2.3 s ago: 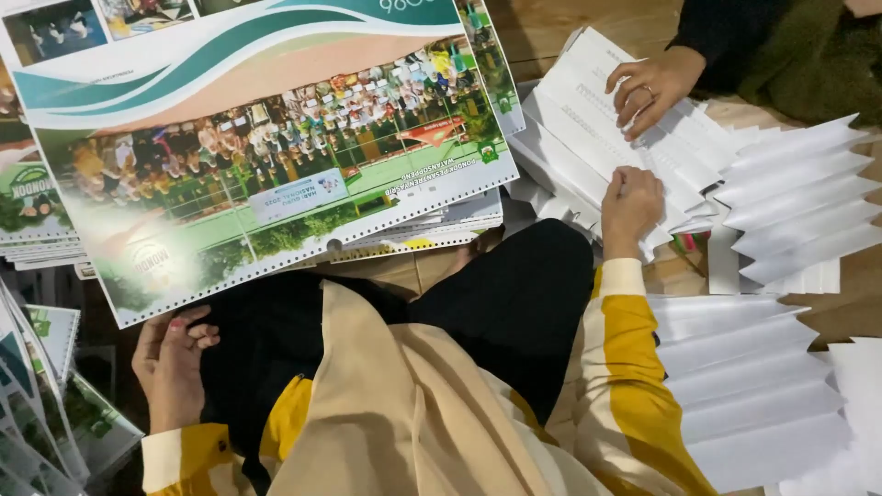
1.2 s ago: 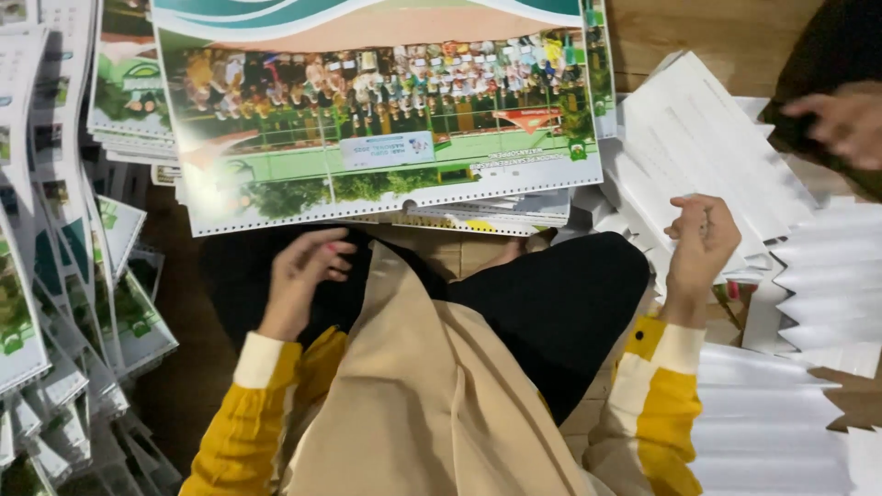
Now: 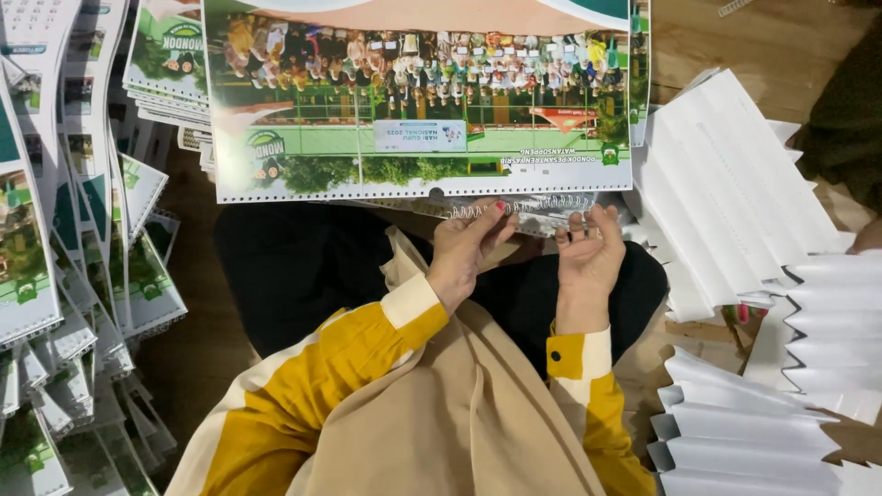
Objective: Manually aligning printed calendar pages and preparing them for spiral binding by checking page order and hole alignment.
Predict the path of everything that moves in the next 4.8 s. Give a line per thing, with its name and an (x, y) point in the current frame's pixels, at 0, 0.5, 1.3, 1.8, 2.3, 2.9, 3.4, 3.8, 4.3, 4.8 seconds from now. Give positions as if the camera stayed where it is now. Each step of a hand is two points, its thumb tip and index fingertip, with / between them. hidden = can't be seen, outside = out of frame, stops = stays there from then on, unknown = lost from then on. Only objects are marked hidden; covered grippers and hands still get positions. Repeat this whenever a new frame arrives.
white wire binding strip: (521, 208) (535, 202) (541, 200) (535, 199) (531, 196) (530, 196) (529, 199) (530, 200) (527, 206) (528, 207)
left hand: (499, 207)/(499, 205) (489, 192)/(495, 207) (493, 188)/(494, 206) (494, 191)/(486, 208) (492, 189)/(479, 205) (489, 193)/(476, 203) (487, 187)/(461, 197) (493, 196)/(477, 204) (482, 211)/(471, 209) (481, 207)/(465, 216)
right hand: (596, 209)/(607, 213) (605, 199)/(612, 192) (600, 192)/(621, 195) (600, 190)/(607, 188) (594, 189)/(603, 202) (591, 192)/(597, 209) (592, 194)/(599, 206) (573, 198)/(576, 194) (568, 205)/(572, 203) (576, 199)/(573, 201)

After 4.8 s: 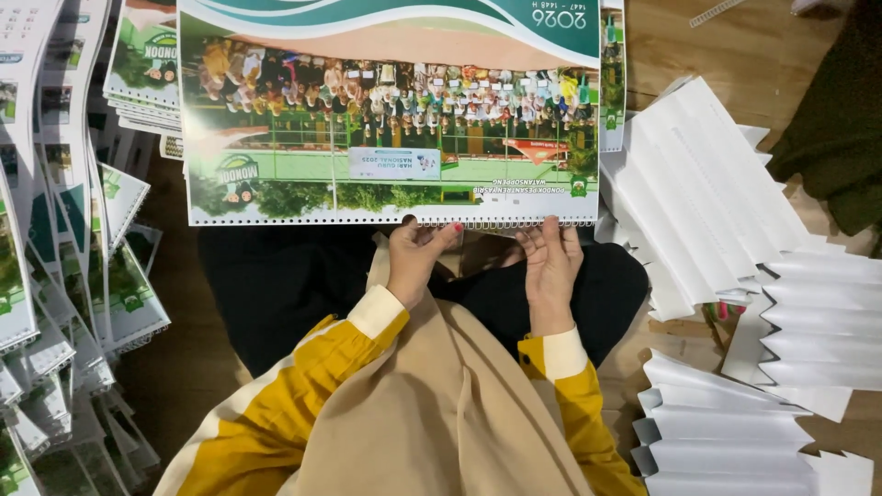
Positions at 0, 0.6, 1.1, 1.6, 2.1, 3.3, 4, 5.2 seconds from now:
2026 calendar page set: (391, 102) (397, 107) (410, 102) (419, 108) stops
white wire binding strip: (506, 225) (523, 218) (548, 212) stops
white wire binding strip: hidden hidden hidden hidden hidden (419, 269) (415, 275) (361, 256)
left hand: (459, 225)/(444, 233) (464, 213)/(456, 228) (480, 223)/(479, 235) (455, 259)/(460, 263) (462, 272)/(469, 273) (407, 266)/(407, 247) (442, 274)/(448, 264) (326, 262)/(335, 246)
right hand: (552, 219)/(550, 220) (582, 206)/(581, 206) (692, 228)/(710, 230) (685, 230)/(711, 231) (755, 228)/(726, 222) (446, 267)/(433, 269) (509, 293)/(509, 278) (411, 252)/(401, 240)

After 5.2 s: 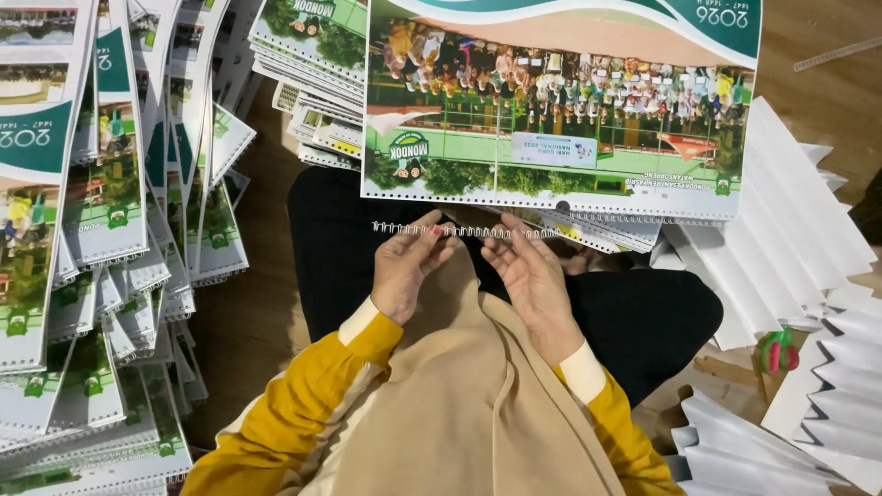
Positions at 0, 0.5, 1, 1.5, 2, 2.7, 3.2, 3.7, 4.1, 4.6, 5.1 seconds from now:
2026 calendar page set: (558, 99) (558, 99) (561, 92) (559, 89) (559, 85) (558, 79) (559, 77) (561, 74) (563, 69) (560, 63) (506, 56)
white wire binding strip: (650, 219) (650, 219) (650, 219) (650, 219) (650, 219) (650, 219) (650, 219) (650, 219) (650, 219) (629, 236) (515, 261)
white wire binding strip: (464, 230) (460, 207) (459, 204) (458, 203) (456, 204) (456, 204) (456, 204) (459, 202) (458, 204) (429, 213) (341, 210)
left hand: (435, 229)/(437, 217) (429, 196)/(430, 211) (433, 195)/(432, 211) (427, 190)/(426, 206) (429, 194)/(422, 203) (425, 196)/(415, 206) (409, 196)/(400, 198) (403, 193)/(397, 192) (387, 187)/(390, 194) (455, 203)/(447, 219) (418, 214)/(411, 227)
right hand: (516, 233)/(504, 220) (513, 208)/(511, 219) (513, 201)/(513, 215) (510, 201)/(508, 212) (507, 205)/(506, 214) (503, 207)/(507, 217) (515, 199)/(513, 210) (518, 205)/(522, 211) (532, 205)/(536, 214) (534, 234)/(521, 228) (608, 248)/(609, 239)

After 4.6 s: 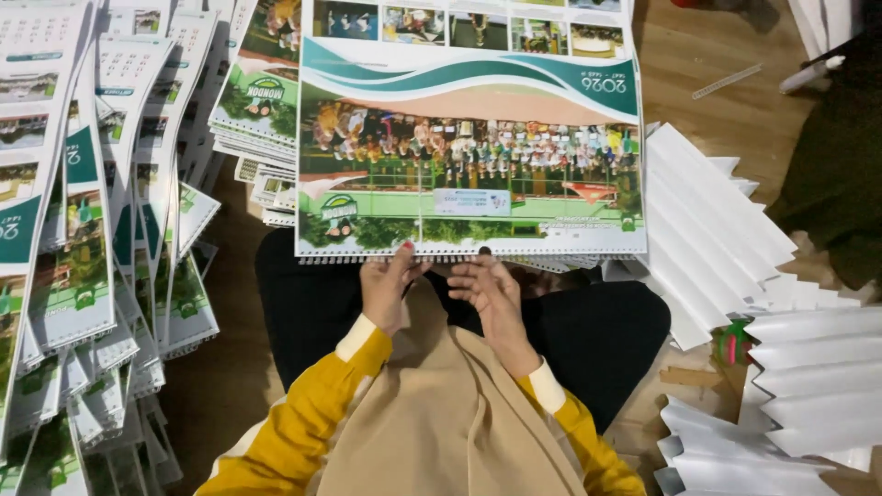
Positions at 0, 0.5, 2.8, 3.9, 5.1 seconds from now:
2026 calendar page set: (470, 121) (424, 121) (134, 127) stops
white wire binding strip: (569, 258) (474, 294) hidden hidden hidden
white wire binding strip: (386, 259) (303, 267) hidden hidden hidden
left hand: (409, 248)/(405, 263) (376, 262)/(371, 274) (135, 125)/(118, 75) (457, 89)/(484, 86) (520, 215)/(527, 208)
right hand: (482, 266)/(472, 262) (550, 270)/(551, 262) (577, 243)/(577, 220) (570, 222)/(565, 216) (568, 223)/(562, 221)

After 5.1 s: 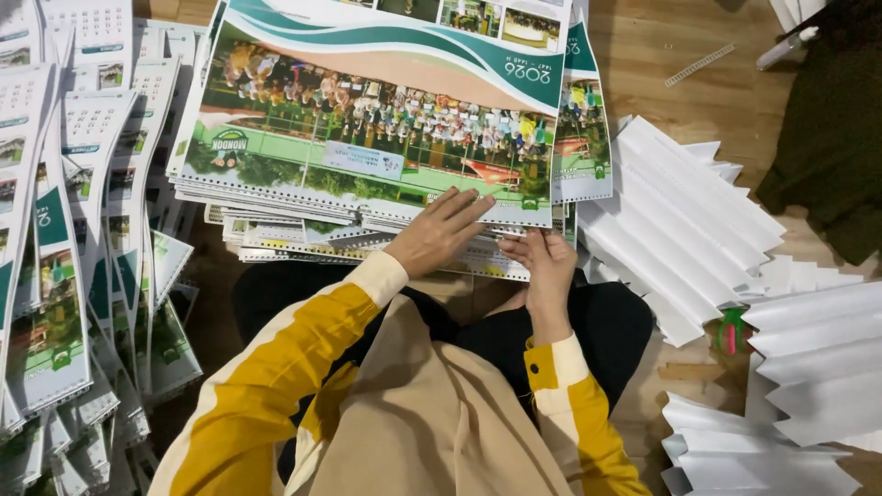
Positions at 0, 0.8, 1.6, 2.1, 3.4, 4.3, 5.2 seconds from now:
2026 calendar page set: (379, 107) (371, 110) (371, 91) (369, 93) (369, 100) (371, 100) (416, 159)
left hand: (477, 229)/(483, 222) (480, 190)/(496, 188) (473, 174)/(491, 161) (469, 165)/(511, 152) (407, 94)/(402, 73) (497, 236)/(506, 202) (552, 348)/(600, 340)
right hand: (531, 231)/(525, 230) (544, 243)/(535, 227) (548, 225)/(543, 204) (532, 239)/(533, 218) (539, 242)/(545, 217) (539, 243)/(542, 214) (594, 244)/(543, 238)

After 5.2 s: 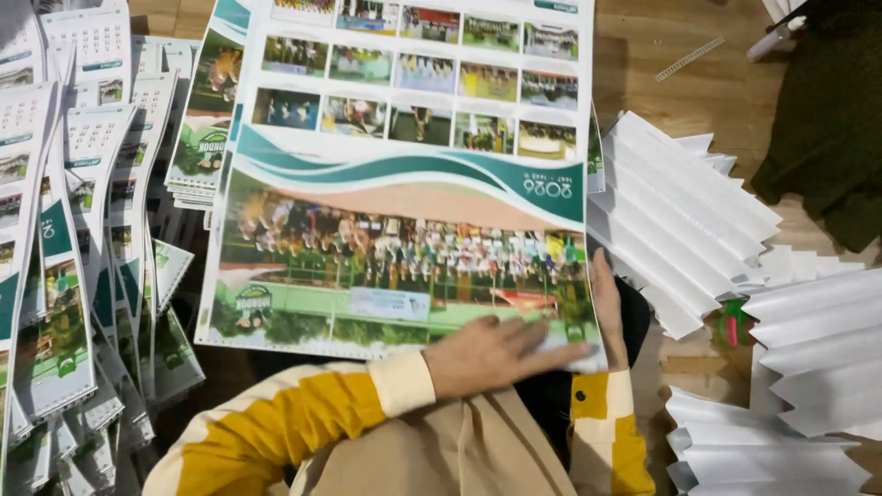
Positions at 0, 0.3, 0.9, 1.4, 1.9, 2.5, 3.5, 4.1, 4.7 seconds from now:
2026 calendar page set: (407, 172) (386, 121) (385, 91) (399, 57) (416, 18) (406, 111) (416, 144) stops
left hand: (544, 354)/(589, 345) (284, 165)/(228, 116) (204, 99)/(222, 127) outside (197, 17)/outside (220, 117)/(215, 102) (273, 281)/(237, 217) (277, 277)/(236, 220) (276, 272)/(235, 219)
right hand: (586, 249)/(536, 244) (558, 185)/(552, 175) (544, 95)/(547, 111) outside (616, 25)/(668, 11) (599, 101)/(624, 71) (576, 240)/(601, 181) (574, 242)/(607, 187) (596, 227)/(611, 193)

